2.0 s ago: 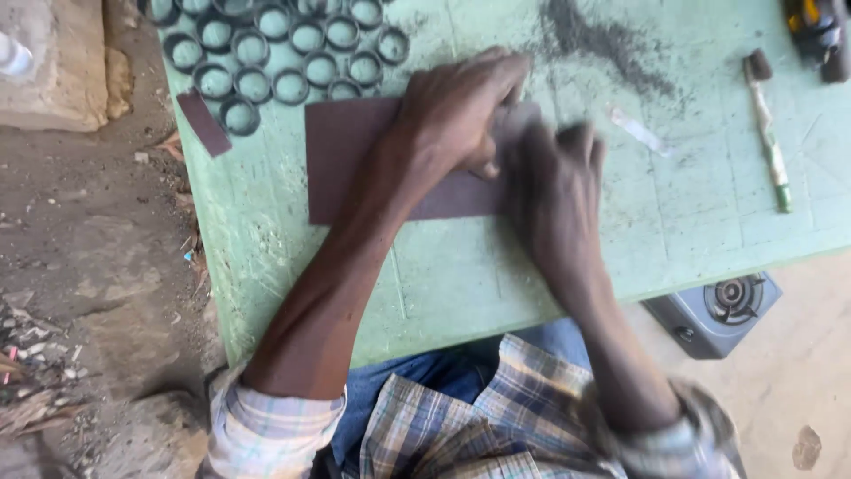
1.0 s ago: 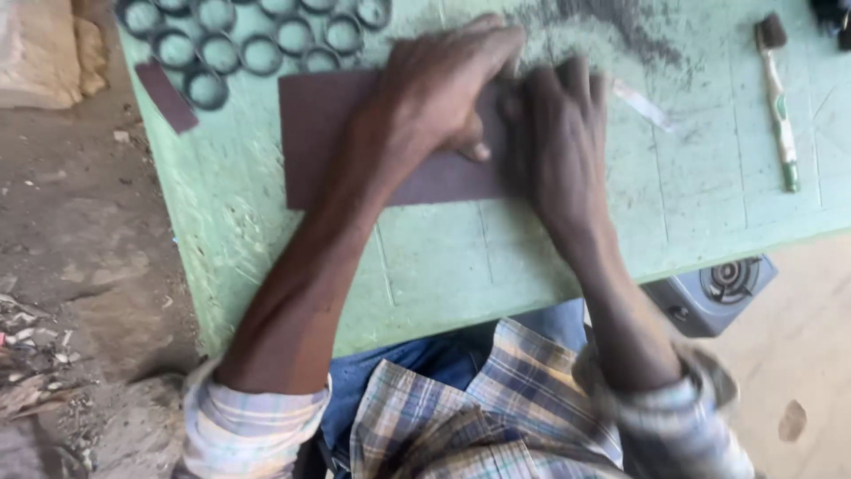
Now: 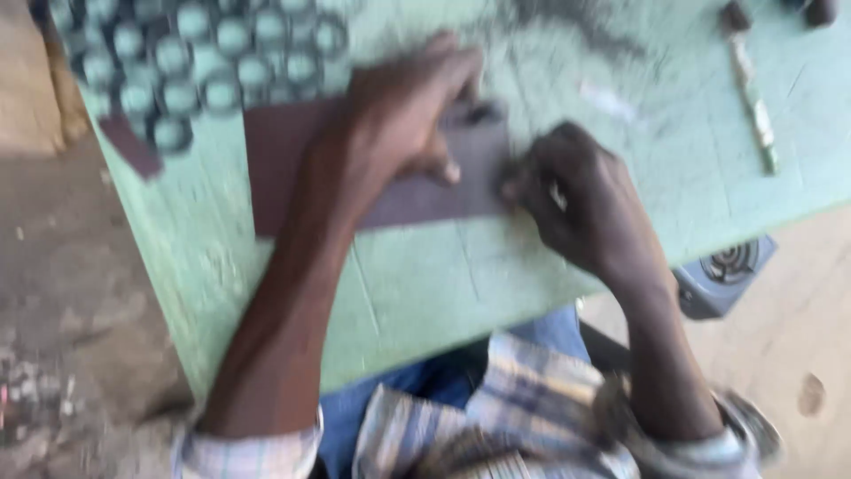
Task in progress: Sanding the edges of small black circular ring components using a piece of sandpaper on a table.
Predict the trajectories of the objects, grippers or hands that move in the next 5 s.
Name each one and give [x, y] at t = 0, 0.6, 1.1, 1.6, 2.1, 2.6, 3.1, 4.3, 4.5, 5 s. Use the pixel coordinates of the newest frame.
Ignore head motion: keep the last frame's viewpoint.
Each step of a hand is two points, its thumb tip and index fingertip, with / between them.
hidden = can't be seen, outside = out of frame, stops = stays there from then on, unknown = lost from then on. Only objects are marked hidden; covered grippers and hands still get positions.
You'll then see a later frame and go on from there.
left hand: [459, 176]/[465, 95] [466, 175]/[461, 98] [465, 176]/[465, 94] [468, 167]/[479, 80] [467, 175]/[470, 93] [472, 171]/[477, 105] [475, 173]/[471, 106] [468, 154]/[468, 98] [469, 154]/[470, 98] [472, 174]/[474, 105]
right hand: [530, 184]/[534, 181] [505, 175]/[522, 149] [487, 193]/[488, 184] [496, 138]/[503, 135] [494, 188]/[498, 187] [492, 152]/[503, 155] [503, 179]/[501, 170] [487, 163]/[480, 147] [499, 186]/[503, 182] [486, 150]/[494, 143]

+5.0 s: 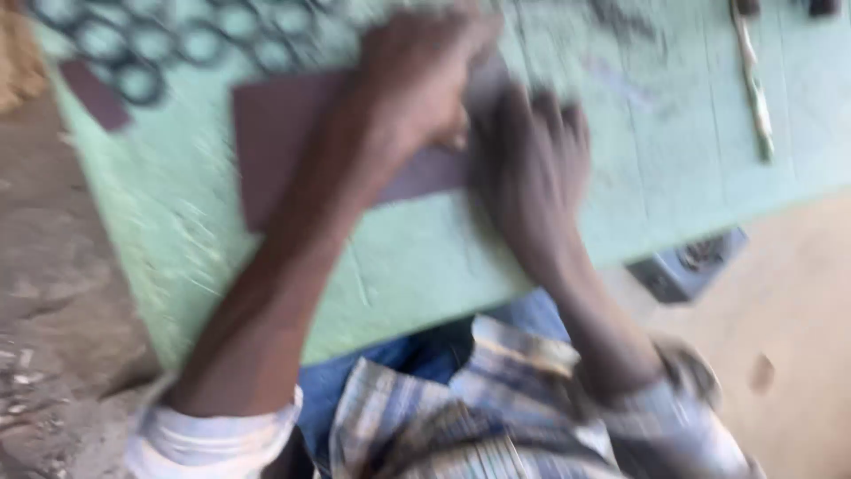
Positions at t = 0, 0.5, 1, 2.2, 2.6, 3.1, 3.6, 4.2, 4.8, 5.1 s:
small black ring: hidden hidden hidden [502, 126] [516, 128] hidden hidden hidden [488, 90] [481, 76]
large maroon sandpaper sheet: [372, 138] [391, 145] [393, 166] [385, 151] [388, 148] [385, 146] [376, 154] [404, 158] [388, 154] [363, 153]
left hand: [467, 153]/[475, 80] [476, 134]/[474, 65] [468, 138]/[466, 77] [472, 145]/[466, 56] [474, 143]/[467, 54] [472, 143]/[468, 59] [472, 138]/[475, 52] [470, 145]/[464, 64] [469, 145]/[472, 52] [471, 144]/[481, 57]
right hand: [484, 128]/[493, 121] [497, 137]/[505, 135] [485, 142]/[494, 144] [532, 109]/[511, 143] [567, 116]/[572, 129] [499, 123]/[503, 115] [494, 92]/[493, 76] [515, 167]/[509, 160] [500, 108]/[508, 100] [507, 104]/[515, 90]

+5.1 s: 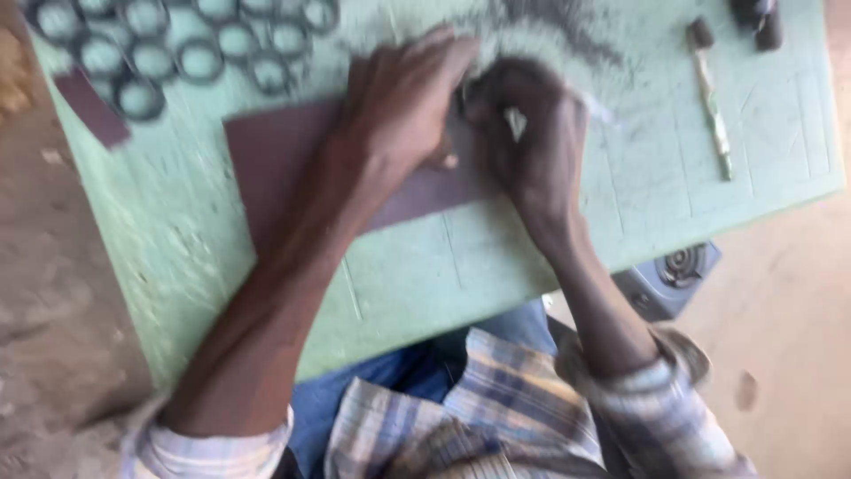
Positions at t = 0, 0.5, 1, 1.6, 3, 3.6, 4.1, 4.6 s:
small black ring: [471, 97] [488, 179] [509, 137] [494, 186] hidden hidden hidden [525, 115]
large maroon sandpaper sheet: [358, 169] [372, 152] [392, 151] [385, 169] [382, 173] [362, 148] [384, 167] [381, 169]
left hand: [462, 159]/[470, 77] [464, 147]/[457, 78] [463, 163]/[461, 80] [465, 162]/[455, 89] [461, 149]/[456, 89] [449, 127]/[455, 74] [459, 156]/[456, 92] [463, 162]/[447, 100]
right hand: [495, 125]/[503, 112] [498, 176]/[496, 171] [524, 136]/[518, 144] [497, 189]/[492, 180] [486, 167]/[481, 170] [478, 135]/[471, 138] [493, 156]/[489, 148] [524, 116]/[530, 100]

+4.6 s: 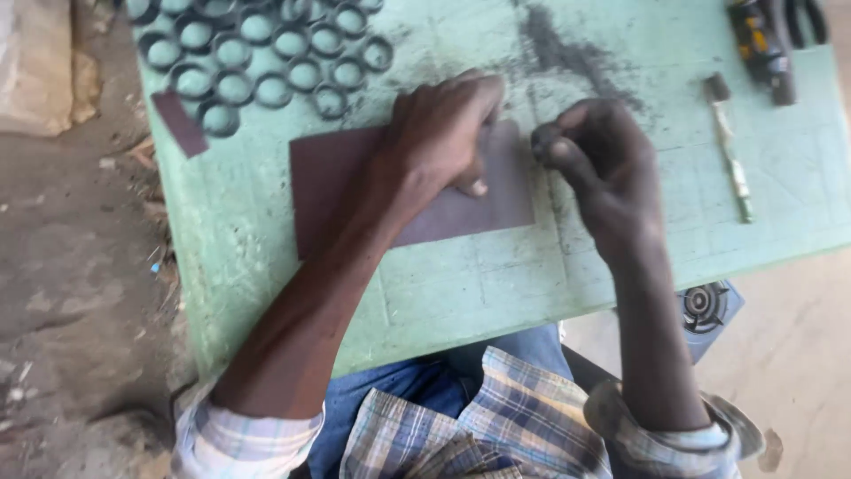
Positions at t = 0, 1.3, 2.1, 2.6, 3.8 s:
small black ring: [545, 142] [508, 174] [511, 150] [512, 136] [516, 223]
large maroon sandpaper sheet: [411, 186] [404, 185] [421, 191] [409, 199] [417, 206]
left hand: [486, 184]/[475, 128] [483, 188]/[478, 128] [478, 185]/[480, 114] [482, 194]/[490, 122] [478, 186]/[493, 116]
right hand: [545, 143]/[551, 129] [506, 200]/[514, 168] [516, 184]/[505, 179] [518, 134]/[520, 130] [531, 222]/[510, 207]

